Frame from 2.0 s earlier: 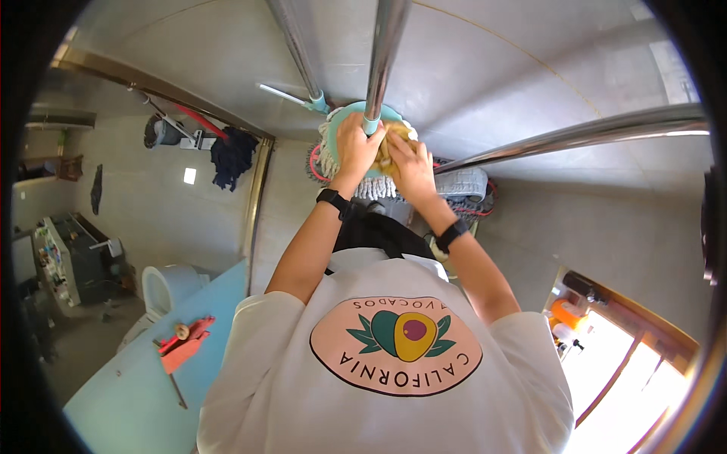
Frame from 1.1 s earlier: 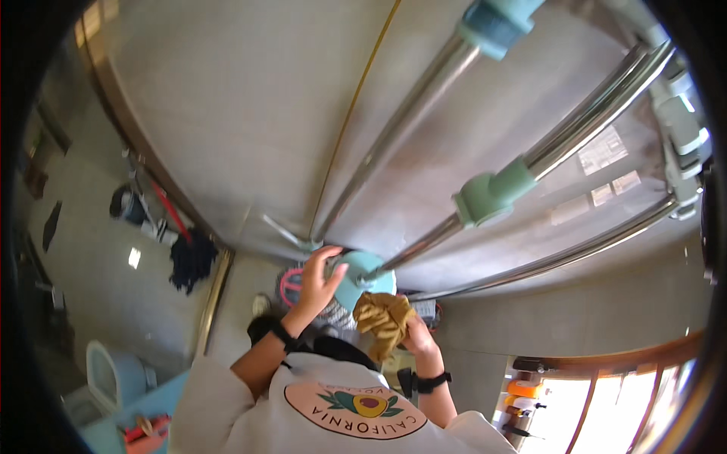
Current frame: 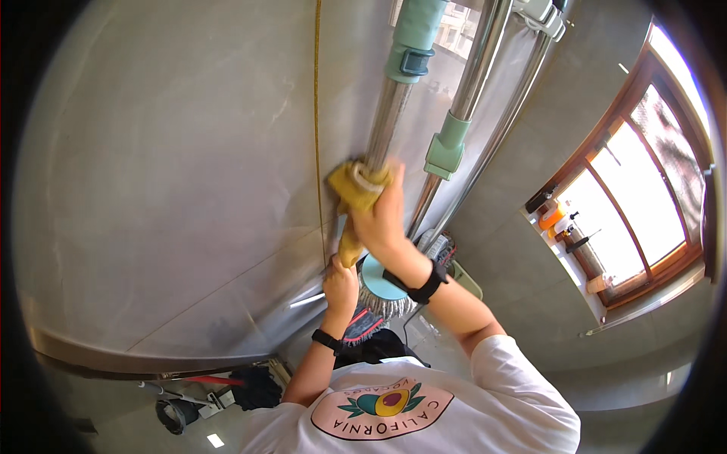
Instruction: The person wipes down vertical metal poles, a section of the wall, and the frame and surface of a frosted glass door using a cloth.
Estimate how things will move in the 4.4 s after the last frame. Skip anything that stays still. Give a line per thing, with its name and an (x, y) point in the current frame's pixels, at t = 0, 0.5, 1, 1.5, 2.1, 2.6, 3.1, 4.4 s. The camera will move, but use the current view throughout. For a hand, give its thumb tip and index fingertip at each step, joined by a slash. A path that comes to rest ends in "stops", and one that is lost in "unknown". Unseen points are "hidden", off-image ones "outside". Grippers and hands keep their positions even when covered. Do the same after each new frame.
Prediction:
yellow cleaning cloth: (357, 191) (345, 205) (353, 173) (355, 216) (381, 118) (347, 248) (392, 128) (354, 325)
left hand: (353, 263)/(341, 258) (348, 264)/(338, 257) (354, 262)/(341, 253) (355, 260)/(347, 248) (354, 264)/(341, 255) (363, 268)/(357, 251) (350, 264)/(338, 258) (335, 348)/(327, 343)
right hand: (346, 187)/(368, 162) (335, 203)/(365, 173) (350, 169)/(374, 134) (347, 222)/(373, 192) (376, 117)/(402, 77) (340, 247)/(351, 233) (379, 125)/(402, 82) (376, 311)/(368, 307)

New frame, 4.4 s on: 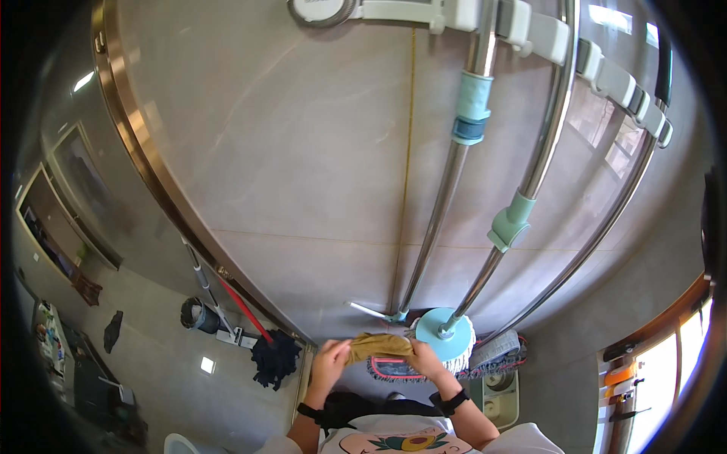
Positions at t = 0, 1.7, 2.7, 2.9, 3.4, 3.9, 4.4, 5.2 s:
yellow cleaning cloth: (379, 347) (239, 309) (228, 309) (232, 308) (257, 302) (286, 297) (313, 316) (193, 305)
left hand: (350, 350)/(349, 343) (227, 314)/(217, 293) (219, 314)/(212, 298) (219, 314)/(213, 301) (241, 311)/(232, 302) (256, 314)/(248, 309) (292, 328)/(293, 321) (199, 323)/(198, 302)
right hand: (405, 352)/(403, 345) (260, 282)/(253, 267) (243, 283)/(233, 267) (248, 282)/(237, 266) (266, 274)/(253, 258) (311, 262)/(282, 260) (318, 312)/(316, 307) (185, 303)/(188, 297)

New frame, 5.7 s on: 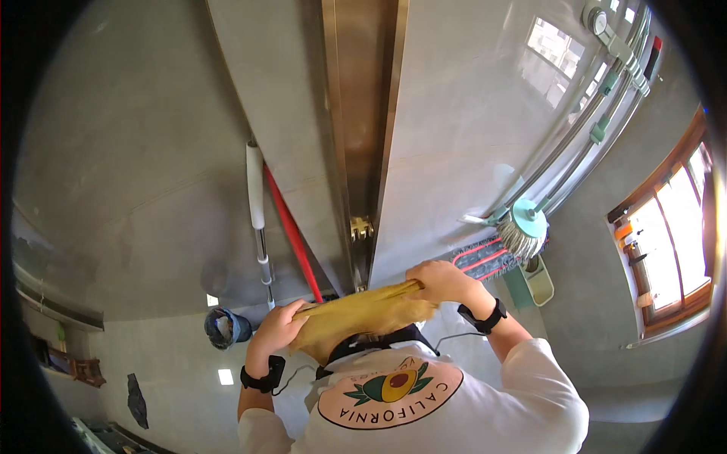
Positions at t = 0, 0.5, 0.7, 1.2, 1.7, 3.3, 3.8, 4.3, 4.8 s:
yellow cleaning cloth: (361, 314) (403, 7) (363, 78) hidden (366, 29) hidden (362, 233) hidden hidden
left hand: (307, 316)/(311, 303) (348, 60)/(347, 16) (351, 104)/(317, 73) unknown
right hand: (410, 296)/(410, 280) (423, 43)/outside (392, 92)/(419, 50) unknown

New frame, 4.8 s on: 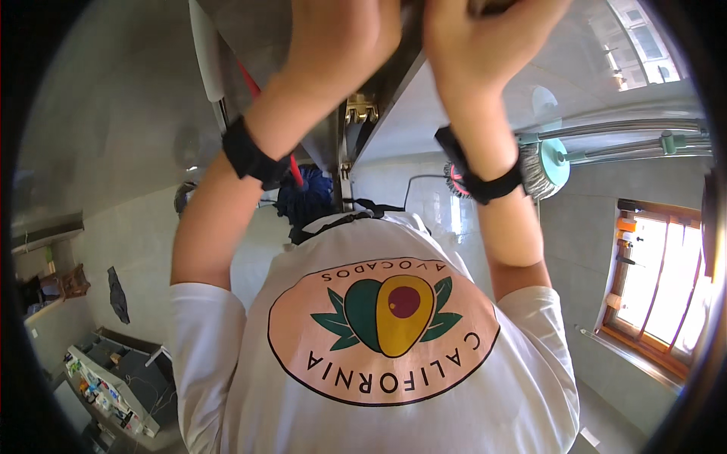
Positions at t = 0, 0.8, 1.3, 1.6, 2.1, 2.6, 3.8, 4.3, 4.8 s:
yellow cleaning cloth: hidden (412, 30) hidden outside (368, 107) (390, 34) (326, 433) outside outside
right hand: outside (423, 55)/(466, 21) unknown

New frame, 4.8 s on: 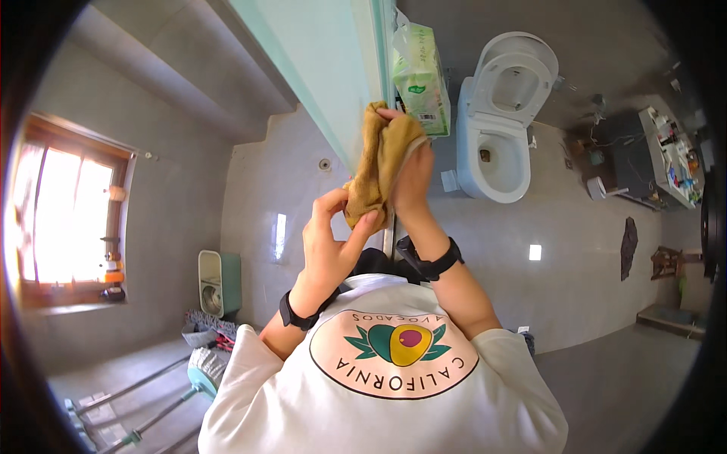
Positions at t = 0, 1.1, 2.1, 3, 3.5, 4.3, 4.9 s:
yellow cleaning cloth: (381, 162) (398, 127) (436, 215) (382, 145) (398, 170) (382, 148) (360, 148)
frosted glass door: (324, 62) (324, 62) (324, 62) (331, 105) (362, 120) (278, 30) (254, 36)
left hand: (373, 215)/(349, 193) (421, 155)/(407, 129) (437, 228)/(428, 211) (348, 150)/(296, 128) (365, 115)/(341, 81) (338, 123)/(315, 92) (328, 129)/(291, 96)
right hand: (394, 137)/(384, 115) (403, 157)/(397, 140) (448, 202)/(429, 198) (379, 159)/(391, 126) (389, 177)/(391, 164) (380, 156)/(382, 126) (373, 140)/(356, 132)

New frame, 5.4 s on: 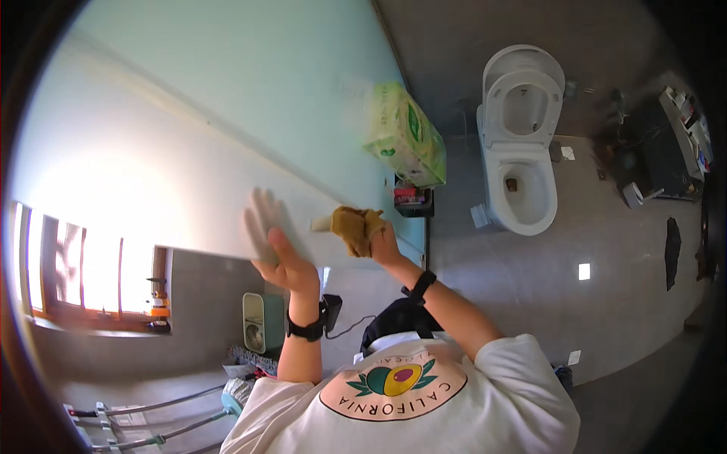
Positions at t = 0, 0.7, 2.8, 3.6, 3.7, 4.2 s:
yellow cleaning cloth: (356, 228) (339, 227) (346, 331) (96, 338) (203, 330) hidden
frosted glass door: (182, 182) (199, 188) (247, 253) (218, 257) (170, 226) (184, 206)
left hand: (270, 232)/(242, 208) (270, 230)/(242, 208) (271, 368)/(257, 354) (270, 380)/(259, 365) (272, 375)/(261, 362) (269, 370)/(262, 349)
right hand: (365, 226)/(355, 229) (351, 219)/(343, 219) (350, 334)/(338, 322) (152, 358)/(100, 351) (239, 345)/(198, 342) unknown

